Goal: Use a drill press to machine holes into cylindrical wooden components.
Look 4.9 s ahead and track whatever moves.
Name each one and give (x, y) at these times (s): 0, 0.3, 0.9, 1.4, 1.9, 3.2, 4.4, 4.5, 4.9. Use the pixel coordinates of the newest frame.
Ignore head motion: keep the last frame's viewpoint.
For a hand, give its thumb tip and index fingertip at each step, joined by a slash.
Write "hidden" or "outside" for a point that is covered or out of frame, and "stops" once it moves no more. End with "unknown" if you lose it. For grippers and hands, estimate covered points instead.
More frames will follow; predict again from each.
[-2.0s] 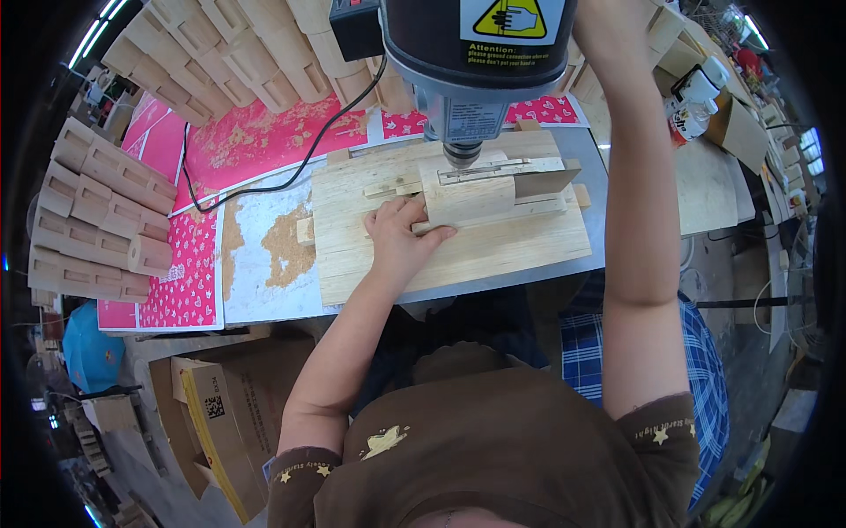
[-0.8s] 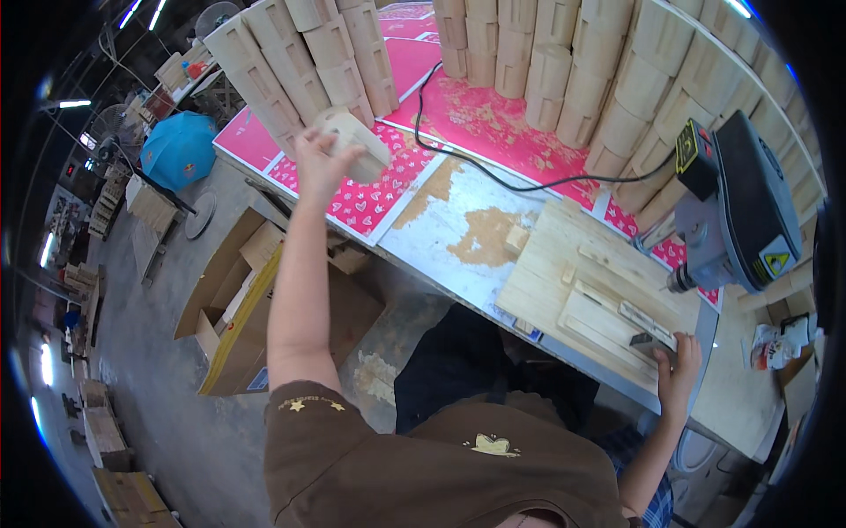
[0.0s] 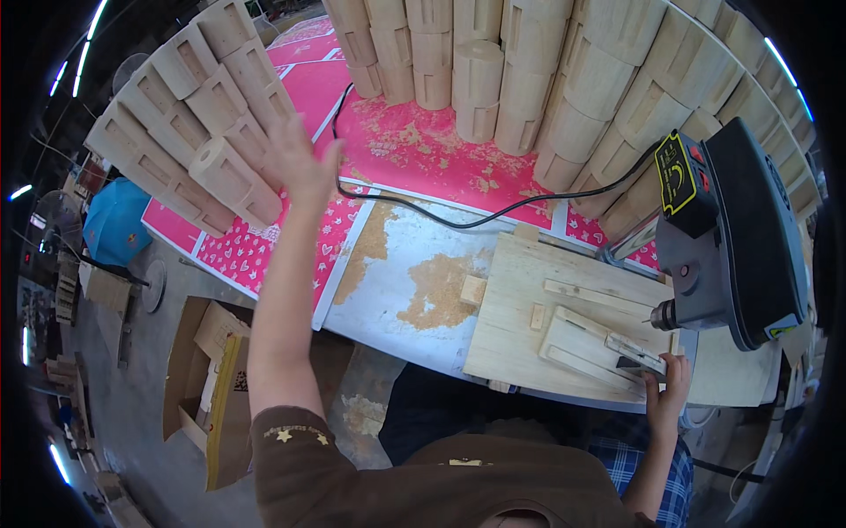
grooved wooden cylinder: (477, 74) (474, 72) (457, 77) (533, 324) (596, 374) (599, 317) (620, 321) stops
wooden jig with metal guide: (621, 359) (617, 363) (615, 358) (611, 354) (628, 372) (641, 329) (660, 332) (659, 332) (653, 330)
drill press feed lever with red knob: hidden hidden hidden (765, 194) hidden hidden (749, 255) (728, 294) (697, 302)
left hand: (339, 141)/(299, 114) (483, 105)/(441, 72) (468, 103)/(433, 81) (519, 298)/(514, 268) (592, 322)/(586, 314) (560, 340)/(560, 317) (581, 345)/(585, 312) (581, 344)/(584, 315) (584, 342)/(587, 319)
right hand: (647, 373)/(662, 360) (644, 378)/(660, 363) (640, 373)/(657, 358) (639, 366)/(656, 350) (632, 373)/(649, 356) (785, 217)/(765, 218) (782, 256)/(772, 246) (761, 313)/(753, 310) (691, 345)/(686, 340)

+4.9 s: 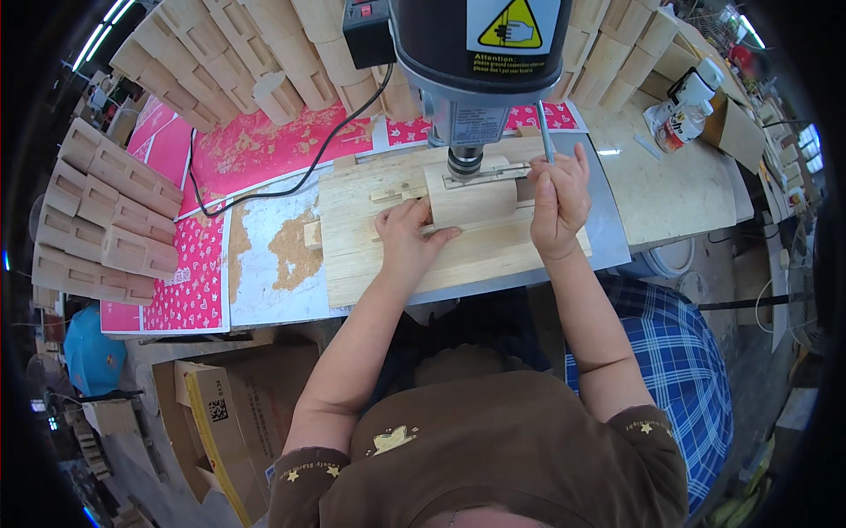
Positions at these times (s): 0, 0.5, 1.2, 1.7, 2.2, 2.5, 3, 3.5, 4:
grooved wooden cylinder: (471, 193) (472, 195) (362, 258) (451, 240) (442, 201) (438, 203) (433, 206) (436, 204) (469, 197)
wooden jig with metal guide: (526, 187) (538, 188) (486, 241) (511, 232) (497, 189) (506, 192) (505, 193) (508, 192) (537, 186)
drill press feed lever with red knob: (545, 132) (576, 4) hidden hidden hidden hidden (555, 114) (562, 126) (576, 83)
left hand: (453, 233)/(443, 209) (456, 235)/(442, 210) (334, 247)/(336, 261) (410, 234)/(420, 245) (427, 247)/(405, 204) (420, 249)/(406, 211) (418, 249)/(404, 215) (420, 248)/(406, 213) (447, 241)/(435, 208)
right hand: (544, 174)/(536, 171) (555, 7)/(548, 7) (515, 234)/(526, 207) (513, 237)/(518, 207) (499, 196)/(498, 149) (580, 52)/(592, 18) (583, 134)/(574, 135) (576, 141)/(563, 141) (593, 46)/(582, 58)

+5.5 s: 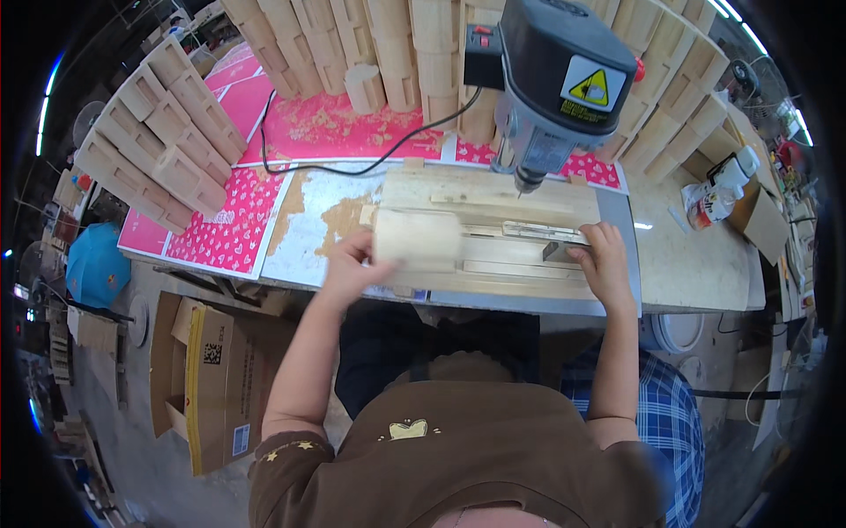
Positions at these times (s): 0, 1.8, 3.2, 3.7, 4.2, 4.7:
grooved wooden cylinder: (416, 240) (496, 218) (519, 218) (525, 217) (527, 220) (369, 227)
wooden jig with metal guide: (542, 248) (558, 227) (576, 225) (583, 226) (575, 228) (532, 258)
drill press feed lever with red knob: (637, 71) hidden (605, 170) hidden hidden hidden
left hand: (400, 258)/(396, 246) (472, 256)/(467, 214) (489, 257)/(481, 223) (500, 253)/(494, 213) (498, 252)/(487, 228) (343, 226)/(350, 223)
right hand: (572, 250)/(580, 232) (648, 56)/(637, 57) (612, 201)/(604, 194) (648, 149)/(638, 147) (583, 224)/(587, 195) (570, 260)/(577, 239)

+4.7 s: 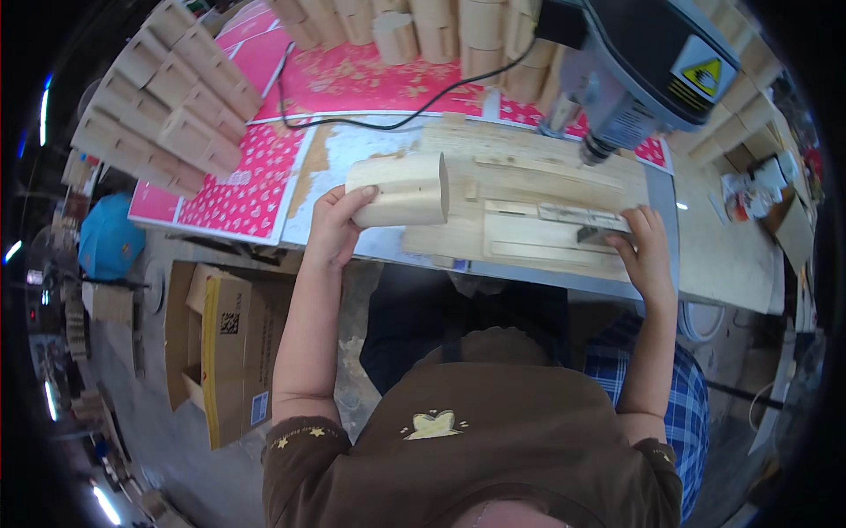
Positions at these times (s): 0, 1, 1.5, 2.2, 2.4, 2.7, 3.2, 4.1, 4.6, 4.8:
grooved wooden cylinder: (399, 190) (151, 117) stops
grooved wooden cylinder: (395, 38) (395, 38) (395, 38) (356, 82) (402, 170) (487, 223) (541, 230) (536, 182) (533, 186) (530, 187)
wooden jig with metal guide: (574, 231) (582, 233) (580, 242) (569, 250) (566, 249) (574, 231) (590, 241) (598, 195) stops
drill press feed lever with red knob: hidden hidden hidden hidden (718, 57) (718, 57) (718, 57) (718, 57) (703, 95) (677, 142)
left hand: (368, 188)/(376, 184) (154, 103)/(140, 109) (370, 64)/(339, 41) (351, 90)/(343, 74) (392, 159)/(398, 134) (491, 212)/(494, 190) (488, 139)/(497, 146) (502, 220)/(499, 184) (500, 221)/(499, 190) (495, 216)/(495, 194)
right hand: (613, 237)/(622, 215) (617, 248)/(630, 226) (613, 261)/(626, 238) (601, 263)/(618, 237) (602, 259)/(617, 236) (607, 241)/(619, 220) (590, 247)/(605, 224) (607, 184)/(624, 153) (715, 54)/(704, 58) (686, 171)/(685, 161)

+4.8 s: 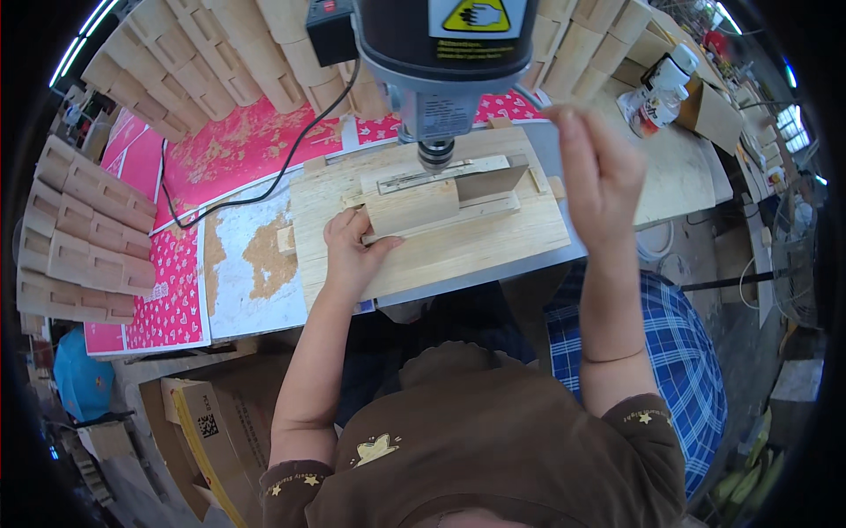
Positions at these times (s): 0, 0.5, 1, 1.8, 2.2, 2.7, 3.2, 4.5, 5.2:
grooved wooden cylinder: (411, 201) (413, 198) (439, 189) (446, 188) (445, 189) (346, 264) (435, 238) (414, 195) (451, 184)
wooden jig with metal guide: (485, 182) (488, 182) (508, 175) (515, 175) (505, 179) (463, 232) (499, 230) (487, 182) (520, 175)
drill press feed lever with red knob: (529, 96) (540, 98) (538, 68) (545, 7) outside hidden hidden (543, 105) (544, 110)
left hand: (392, 240)/(383, 219) (401, 242)/(386, 210) (426, 232)/(414, 204) (426, 233)/(413, 197) (424, 231)/(410, 205) (314, 255)/(319, 276) (397, 248)/(400, 252) (400, 245)/(383, 208) (423, 234)/(406, 193)
right hand: (553, 122)/(550, 111) (560, 101)/(558, 108) (560, 35)/(559, 52) outside (501, 176)/(507, 153) (494, 223)/(503, 196) (500, 232)/(507, 203) (562, 119)/(554, 121) outside

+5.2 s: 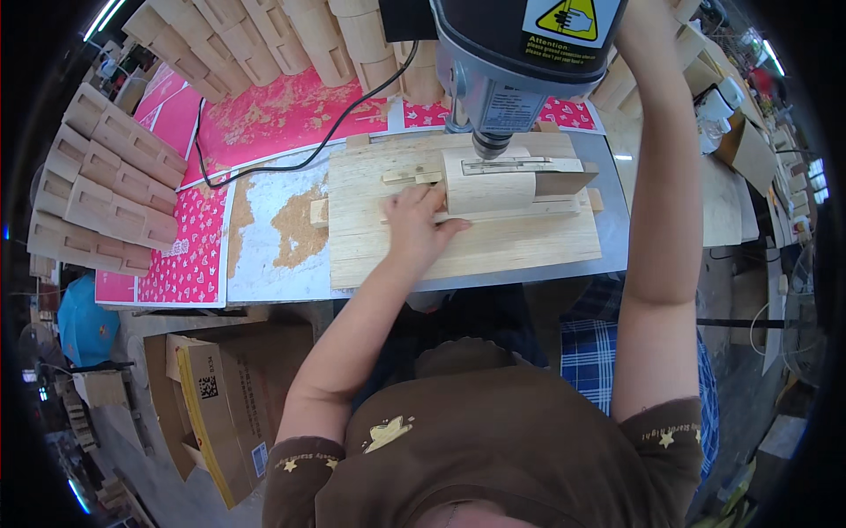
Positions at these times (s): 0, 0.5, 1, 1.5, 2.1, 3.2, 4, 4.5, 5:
grooved wooden cylinder: (489, 181) (488, 183) (482, 182) (482, 182) (382, 251) (456, 186) (452, 189) (455, 188) (483, 184)
wooden jig with metal guide: (558, 182) (555, 182) (552, 181) (541, 180) (489, 231) (513, 181) (524, 184) (528, 181) (552, 182)
drill press feed lever with red knob: (591, 122) (591, 126) (605, 94) (608, 0) hidden hidden (587, 125) (604, 73) (587, 111)
left hand: (455, 227)/(444, 184) (460, 228)/(451, 192) (458, 228)/(448, 186) (459, 224)/(445, 194) (347, 234)/(351, 257) (436, 234)/(417, 192) (430, 232)/(416, 195) (438, 229)/(427, 193) (457, 226)/(447, 192)
right hand: outside (599, 153)/(591, 155) (632, 80)/(616, 75) (542, 170)/(548, 150) (520, 229)/(527, 199) (513, 187)/(514, 145) (591, 157)/(585, 157) (631, 45)/(624, 68) (615, 122)/(604, 128)

